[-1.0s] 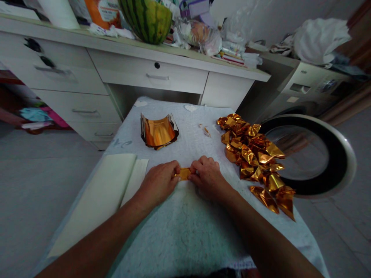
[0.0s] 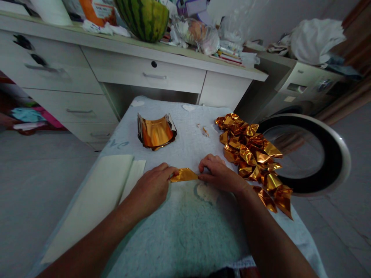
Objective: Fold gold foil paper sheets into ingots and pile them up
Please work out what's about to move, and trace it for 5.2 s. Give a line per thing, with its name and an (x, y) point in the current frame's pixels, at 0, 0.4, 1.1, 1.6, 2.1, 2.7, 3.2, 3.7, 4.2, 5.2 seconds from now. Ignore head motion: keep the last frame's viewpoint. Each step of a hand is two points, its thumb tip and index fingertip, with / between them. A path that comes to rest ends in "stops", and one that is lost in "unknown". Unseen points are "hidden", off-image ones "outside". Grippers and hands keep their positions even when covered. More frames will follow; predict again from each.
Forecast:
left hand: (167, 180)/(180, 176) (163, 183)/(179, 178) (175, 175)/(180, 174) (172, 175)/(179, 169) (174, 170)/(179, 167) (175, 169)/(178, 171) (170, 168)/(174, 171) (173, 171)/(176, 173) (171, 171)/(174, 173) (176, 169)/(181, 166)
right hand: (202, 177)/(202, 174) (200, 178)/(196, 172) (193, 175)/(191, 176) (192, 169)/(190, 171) (193, 168)/(191, 170) (192, 170)/(189, 172) (189, 170)/(187, 172) (191, 169)/(189, 172) (188, 172)/(186, 175) (192, 167)/(190, 169)

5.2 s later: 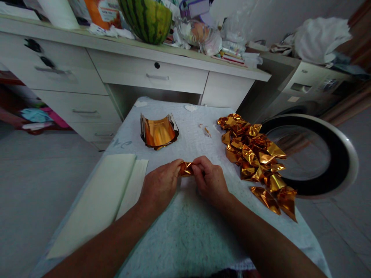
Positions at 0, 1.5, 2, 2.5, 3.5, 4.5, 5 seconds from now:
gold foil paper sheet: (186, 168) (187, 168) (184, 167) (184, 164) (267, 144) hidden hidden
left hand: (178, 169)/(183, 166) (181, 168)/(186, 167) (177, 165)/(182, 163) (175, 164)/(180, 161) (178, 165)/(177, 156) (177, 168)/(178, 163) (162, 161)/(161, 158)
right hand: (194, 166)/(192, 169) (194, 166)/(191, 165) (193, 170)/(191, 169) (196, 173)/(189, 164) (275, 147)/(273, 146) (236, 145)/(233, 144) (177, 149)/(174, 151)

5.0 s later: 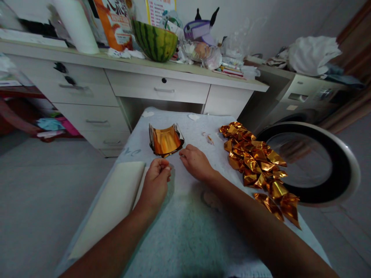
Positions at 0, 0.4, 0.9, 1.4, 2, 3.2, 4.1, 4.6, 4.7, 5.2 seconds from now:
gold foil paper sheet: (166, 141) (166, 141) (167, 142) (173, 146) (197, 168) (199, 175) (194, 179) (192, 176) (193, 174) (197, 173)
left hand: (169, 168)/(169, 165) (163, 168)/(157, 160) (162, 167)/(156, 159) (165, 166)/(158, 156) (168, 169)/(166, 160) (176, 168)/(175, 154) (177, 169)/(175, 165) (175, 167)/(172, 162) (176, 168)/(174, 162) (184, 172)/(184, 166)
right hand: (182, 157)/(180, 158) (172, 154)/(172, 148) (176, 154)/(174, 155) (186, 156)/(181, 154) (212, 169)/(207, 168) (209, 172)/(208, 171) (218, 173)/(214, 175) (211, 185)/(207, 179) (209, 180)/(207, 180) (208, 171)/(208, 170)

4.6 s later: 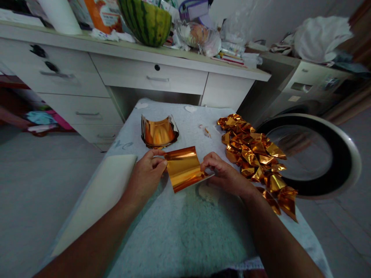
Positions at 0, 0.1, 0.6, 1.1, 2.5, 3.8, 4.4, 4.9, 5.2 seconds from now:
gold foil paper sheet: (185, 169) (186, 167) (190, 167) (188, 171) (191, 179) (190, 175) stops
left hand: (168, 161)/(166, 156) (169, 162)/(168, 156) (177, 166)/(178, 159) (173, 163)/(173, 158) (185, 184)/(189, 187) (179, 173)/(181, 162) (179, 167)/(178, 168) (180, 169)/(180, 166) (179, 169)/(179, 169)
right hand: (206, 179)/(202, 173) (204, 174)/(202, 174) (203, 164)/(204, 163) (208, 166)/(204, 169) (203, 170)/(200, 174) (201, 165)/(201, 165) (201, 166)/(202, 167) (202, 165)/(202, 169) (202, 164)/(201, 166)

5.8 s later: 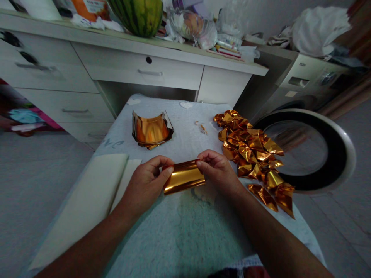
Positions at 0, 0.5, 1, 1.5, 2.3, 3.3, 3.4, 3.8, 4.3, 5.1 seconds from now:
gold foil paper sheet: (184, 176) (185, 176) (185, 176) (184, 176) (184, 176) (184, 182) (184, 182) (188, 182) (191, 184) (181, 182)
left hand: (174, 169)/(174, 170) (174, 169)/(174, 169) (174, 169)/(174, 169) (174, 170)/(174, 169) (173, 169)/(174, 169) (174, 175)/(184, 177) (176, 178)/(185, 180) (185, 184)/(185, 182) (183, 189)/(192, 182) (165, 208)/(182, 199)
right hand: (197, 163)/(198, 163) (197, 161)/(198, 164) (197, 162)/(198, 165) (196, 162)/(197, 165) (197, 162)/(198, 166) (195, 168)/(194, 171) (195, 169)/(195, 171) (195, 168)/(193, 167) (194, 171)/(191, 171) (193, 179)/(191, 172)

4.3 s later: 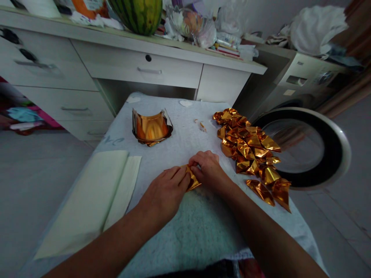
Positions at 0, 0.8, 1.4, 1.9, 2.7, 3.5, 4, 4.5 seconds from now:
gold foil paper sheet: (190, 180) (181, 178) (181, 179) (182, 180) (182, 180) (184, 179) (184, 176) (183, 174)
left hand: (183, 184)/(191, 178) (165, 203)/(182, 194) (167, 207)/(179, 199) (162, 210)/(174, 201) (175, 201)/(173, 202) (180, 196)/(176, 195) (176, 187)/(179, 191) (175, 185)/(176, 191)
right hand: (194, 167)/(190, 168) (192, 175)/(190, 168) (180, 192)/(189, 171) (196, 186)/(190, 169) (204, 181)/(191, 169) (192, 191)/(191, 183) (194, 188)/(193, 185) (192, 180)/(194, 184)

